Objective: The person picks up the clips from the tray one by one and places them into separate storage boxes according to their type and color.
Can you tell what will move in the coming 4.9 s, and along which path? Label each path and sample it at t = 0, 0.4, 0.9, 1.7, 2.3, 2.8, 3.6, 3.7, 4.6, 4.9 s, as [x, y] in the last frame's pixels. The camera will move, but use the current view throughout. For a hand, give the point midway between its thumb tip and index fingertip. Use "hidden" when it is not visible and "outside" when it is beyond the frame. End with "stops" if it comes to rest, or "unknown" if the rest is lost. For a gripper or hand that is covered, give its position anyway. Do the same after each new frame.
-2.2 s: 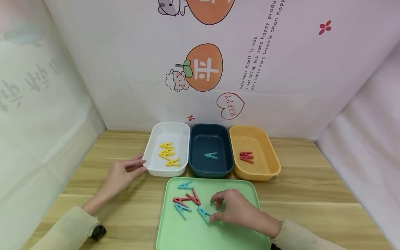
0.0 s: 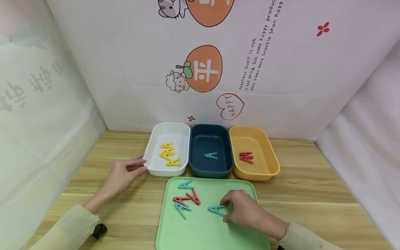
light blue clothespin: [216, 210] [218, 209] [221, 209] [223, 209] [224, 205] [226, 202] [228, 179] [229, 176] [223, 150] [216, 144]
right hand: [226, 215] [227, 215] [229, 210] [232, 211] [232, 207] [235, 202] [240, 180] [240, 177] [233, 150] [227, 145]

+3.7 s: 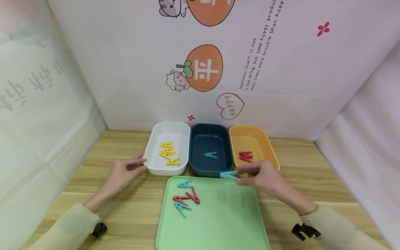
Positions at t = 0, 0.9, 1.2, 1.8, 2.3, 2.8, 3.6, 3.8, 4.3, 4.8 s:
light blue clothespin: [229, 175] [223, 149] [216, 144] [207, 141] [203, 140] [200, 142] [205, 151] stops
right hand: [240, 176] [233, 149] [227, 144] [215, 141] [211, 140] [208, 141] [220, 148] [225, 156] [234, 174] [238, 189]

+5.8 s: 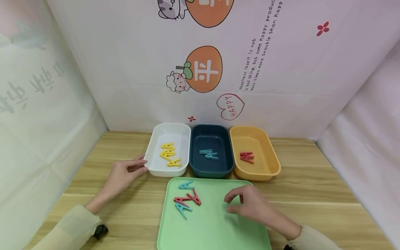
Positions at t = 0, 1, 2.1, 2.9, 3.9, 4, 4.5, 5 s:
red clothespin: [196, 199] [196, 199] [200, 201] [209, 203] [215, 206] [215, 206] [221, 207] [224, 205]
right hand: [229, 207] [202, 198] [208, 204] [216, 207] [223, 208] [225, 208] [230, 207] [233, 206]

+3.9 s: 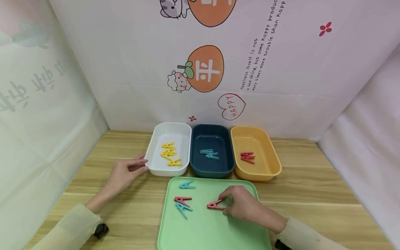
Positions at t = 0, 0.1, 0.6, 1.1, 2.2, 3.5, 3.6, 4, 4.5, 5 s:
red clothespin: [215, 206] [216, 206] [222, 207] [225, 206] [245, 182] [253, 146] [252, 145] [247, 142] [244, 143] [242, 148]
right hand: [224, 208] [225, 208] [231, 207] [233, 206] [255, 182] [262, 147] [261, 145] [256, 142] stops

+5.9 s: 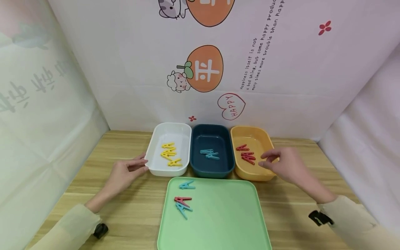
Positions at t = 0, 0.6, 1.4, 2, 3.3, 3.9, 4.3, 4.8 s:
red clothespin: [182, 200] [182, 200] [182, 200] [182, 200] [181, 199] [185, 199] [193, 200] [194, 205]
right hand: [264, 161] [259, 188] [242, 203] [224, 207] [187, 201] [190, 201] [198, 205] [204, 208]

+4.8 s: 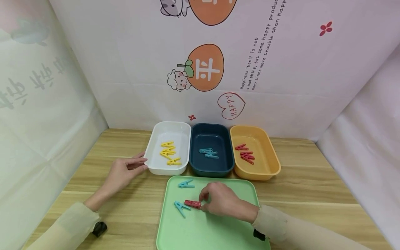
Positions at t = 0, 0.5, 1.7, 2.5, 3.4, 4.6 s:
red clothespin: [193, 204] [192, 200] [194, 198] [210, 204] [216, 205] [230, 204]
right hand: [203, 207] [199, 202] [199, 203] [217, 209] [226, 208] [238, 205]

